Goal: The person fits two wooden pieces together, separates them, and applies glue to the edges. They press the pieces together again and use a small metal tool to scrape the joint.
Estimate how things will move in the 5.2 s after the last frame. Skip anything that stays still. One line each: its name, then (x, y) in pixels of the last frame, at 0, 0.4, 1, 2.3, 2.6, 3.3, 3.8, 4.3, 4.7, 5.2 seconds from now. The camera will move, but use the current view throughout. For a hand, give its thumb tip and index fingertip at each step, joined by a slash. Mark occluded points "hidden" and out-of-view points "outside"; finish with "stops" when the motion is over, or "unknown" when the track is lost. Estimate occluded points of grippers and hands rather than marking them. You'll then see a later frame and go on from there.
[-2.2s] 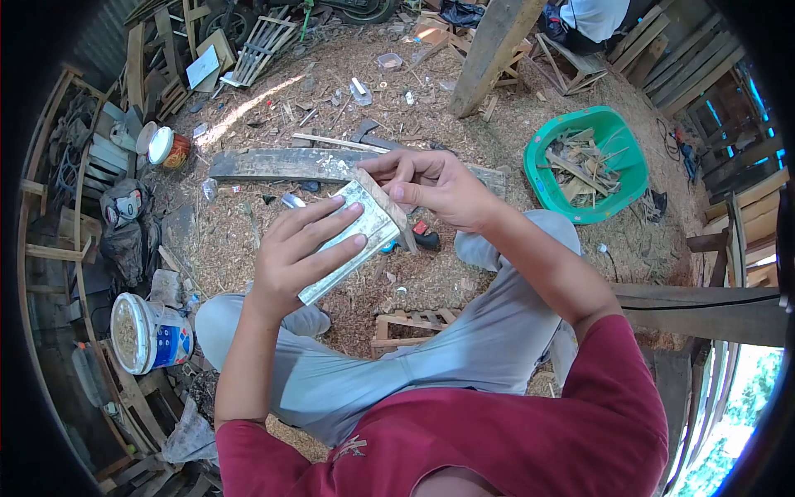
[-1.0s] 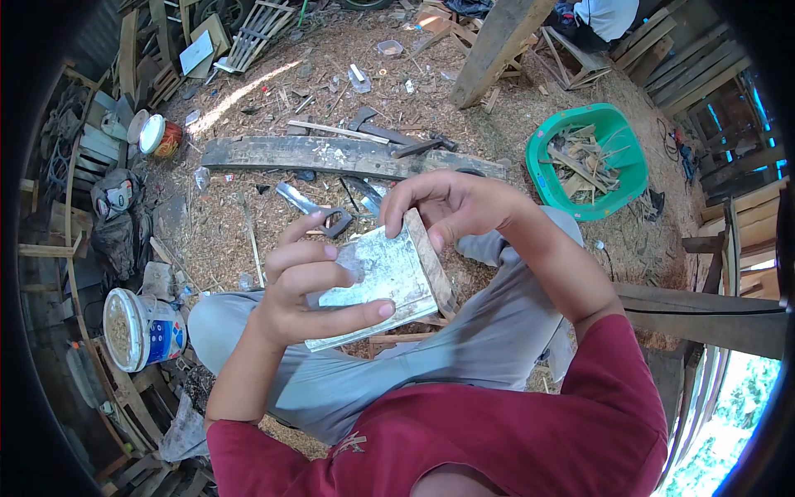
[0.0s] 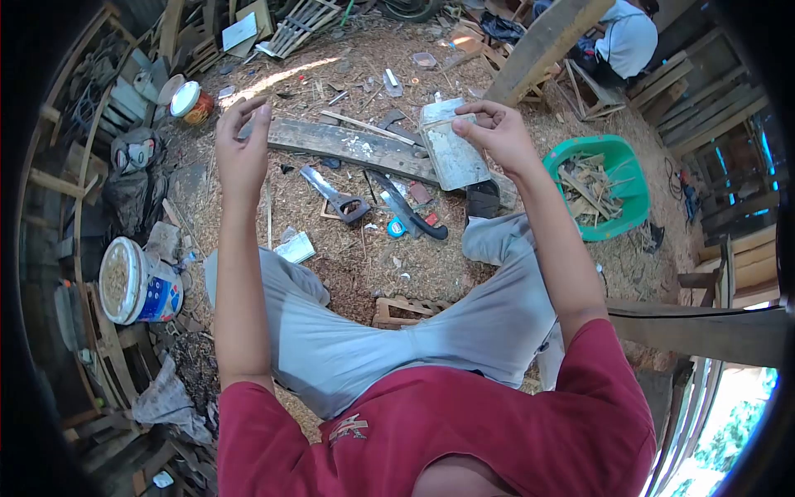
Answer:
white-painted wooden assembly: (452, 147) (414, 127) (364, 159) (335, 113) (325, 132) (300, 137) (302, 126) (304, 124) (310, 130) (331, 126)
small clear glass piece: hidden hidden hidden (159, 169) hidden hidden hidden (290, 122) (301, 124) (316, 128)
left hand: (265, 109)/(262, 102) (191, 128)/(208, 123) (213, 121)/(224, 120) (121, 178)/(140, 164) (164, 167)/(176, 167) (276, 141)/(278, 143) (280, 131)/(279, 121) (290, 129)/(298, 112) (304, 128)/(304, 112) (328, 131)/(326, 110)
right hand: (455, 125)/(457, 114) (424, 104)/(426, 83) (358, 118)/(361, 100) (322, 83)/(324, 78) (314, 110)/(317, 106) (296, 123)/(300, 122) (298, 112)/(301, 112) (302, 115)/(306, 114) (310, 124)/(320, 125) (327, 116)/(335, 112)

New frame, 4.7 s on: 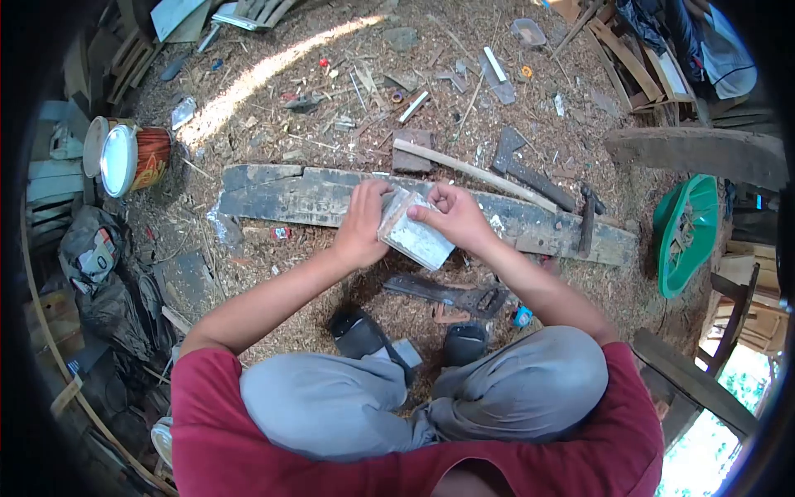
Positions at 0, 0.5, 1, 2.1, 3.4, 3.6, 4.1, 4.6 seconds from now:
white-painted wooden assembly: (416, 231) (463, 227) (495, 247) (486, 250) stops
small clear glass piece: (398, 225) (432, 230) (463, 234) (449, 237) (453, 234) (451, 236) stops
left hand: (398, 220)/(390, 186) (453, 229)/(443, 184) (469, 277)/(480, 203) (461, 276)/(476, 209) (460, 270)/(474, 210) stops
right hand: (411, 213)/(430, 211) (454, 208)/(466, 194) (494, 232)/(498, 217) (484, 234)/(490, 220) (486, 225)/(490, 213) stops

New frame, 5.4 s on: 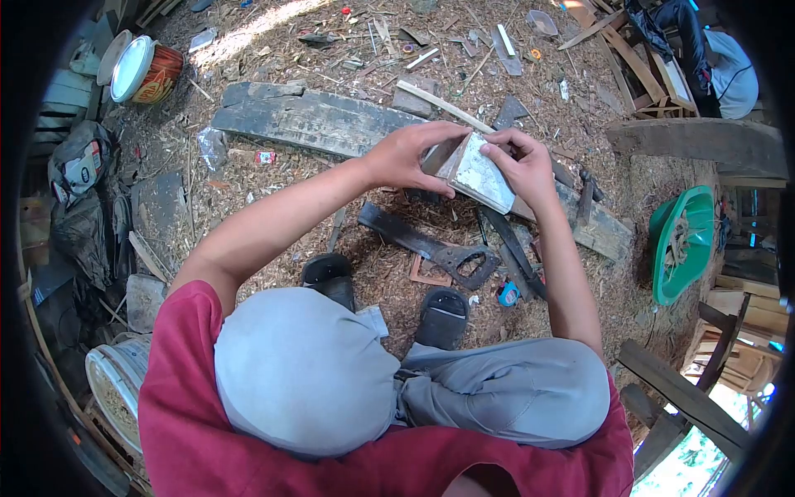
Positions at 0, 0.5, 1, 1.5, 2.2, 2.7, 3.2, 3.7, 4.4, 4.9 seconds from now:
white-painted wooden assembly: (479, 174) (480, 172) (478, 169) (478, 169) (476, 163) (470, 158) (472, 160) (470, 159) (474, 158) (482, 164)
hand saw: (429, 247) (429, 247) (429, 247) (429, 247) (425, 245) (463, 222) (476, 218) stops
left hand: (448, 195)/(472, 130) (448, 193)/(469, 128) (448, 194)/(469, 122) (447, 188)/(465, 123) (440, 185)/(450, 118) (437, 181)/(443, 113) (438, 181)/(448, 114) (437, 180)/(444, 114) (439, 184)/(447, 116) (450, 188)/(456, 118)
right hand: (482, 149)/(486, 143) (483, 149)/(485, 142) (480, 146)/(484, 141) (476, 143)/(479, 137) (452, 267)/(467, 241) (499, 257)/(508, 225) (457, 265)/(459, 268) (453, 264)/(454, 264) (453, 251)/(452, 245) (469, 230)/(470, 225)

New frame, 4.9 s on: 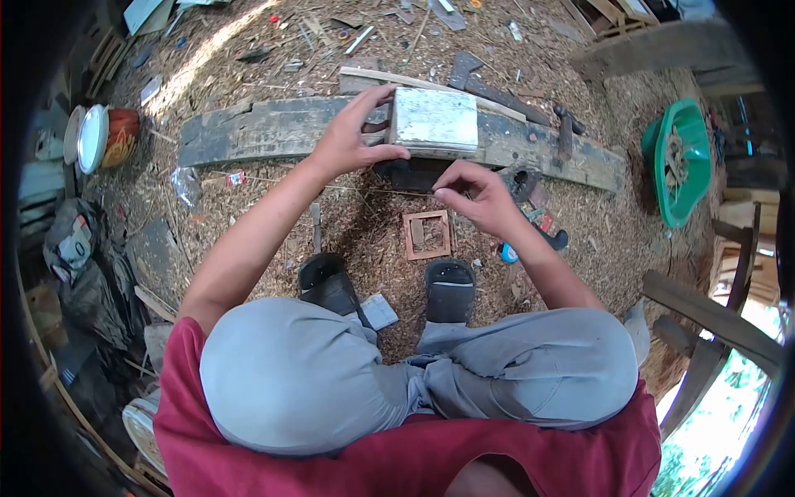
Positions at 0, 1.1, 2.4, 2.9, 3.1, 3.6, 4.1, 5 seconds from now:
right hand: (441, 193)/(441, 187) (440, 99)/(449, 100) (433, 95)/(439, 94) (432, 95)/(438, 93) (433, 96)/(439, 94) (434, 97)/(440, 95) (442, 95)/(446, 95) (432, 89)/(436, 92)

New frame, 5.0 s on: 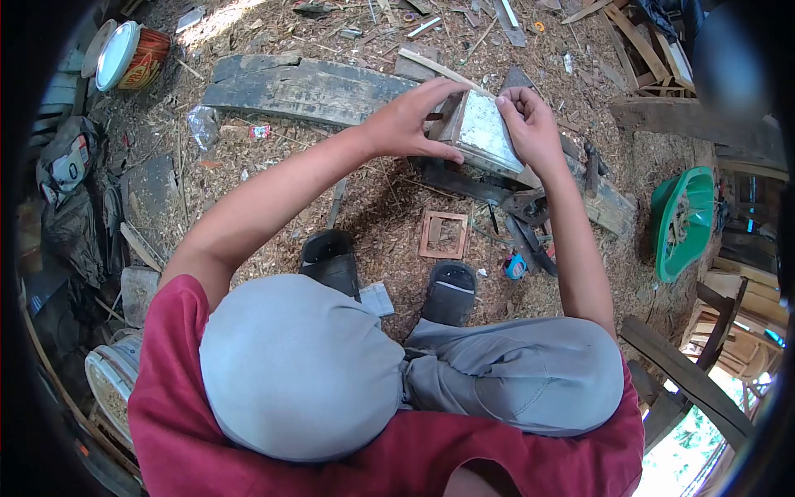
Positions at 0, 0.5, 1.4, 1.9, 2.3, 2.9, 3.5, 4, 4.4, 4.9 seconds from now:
small metal nail: hidden hidden hidden hidden hidden hidden hidden hidden (535, 83) (469, 101)
right hand: (498, 99)/(498, 102) (498, 99)/(499, 100) (499, 98)/(500, 101) (498, 97)/(499, 101) (498, 96)/(499, 99) (497, 96)/(498, 99) (498, 97)/(499, 101) (511, 90)/(512, 94) (542, 88)/(538, 80) (478, 106)/(480, 99)

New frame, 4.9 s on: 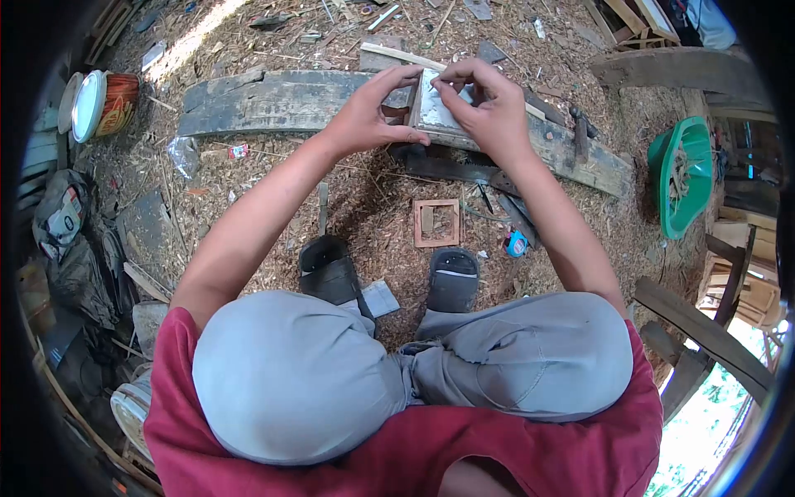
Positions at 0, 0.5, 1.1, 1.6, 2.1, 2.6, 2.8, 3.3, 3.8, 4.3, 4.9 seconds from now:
white-painted wooden assembly: (442, 107) (438, 105) (440, 105) (459, 107) (458, 105) (457, 105) (458, 105) (457, 105) (459, 110) (459, 112) (461, 118)
small clear glass piece: (411, 103) (409, 102) (410, 102) hidden hidden hidden hidden hidden (410, 105) (421, 108) (430, 112)
small metal nail: (431, 84) (428, 90) (434, 99) (441, 210) hidden hidden hidden hidden hidden hidden hidden
small metal nail: hidden hidden hidden hidden hidden hidden hidden (443, 211) (463, 195) (438, 97) (434, 103)
left hand: (423, 138)/(425, 69) (424, 139)/(424, 70) (425, 139)/(423, 70) (427, 139)/(425, 69) (423, 137)/(421, 70) (421, 137)/(419, 68) (422, 137)/(421, 68) (421, 139)/(420, 67) (425, 137)/(429, 67) (437, 143)/(437, 70) (443, 144)/(441, 73)
right hand: (441, 88)/(442, 80) (439, 95)/(441, 89) (442, 105)/(448, 99) (450, 213)/(453, 207) (445, 215)/(451, 216) (450, 217)/(449, 215) (447, 221)/(449, 217) (444, 213)/(446, 210) (465, 192)/(465, 190) (451, 102)/(447, 89) (449, 103)/(444, 95)

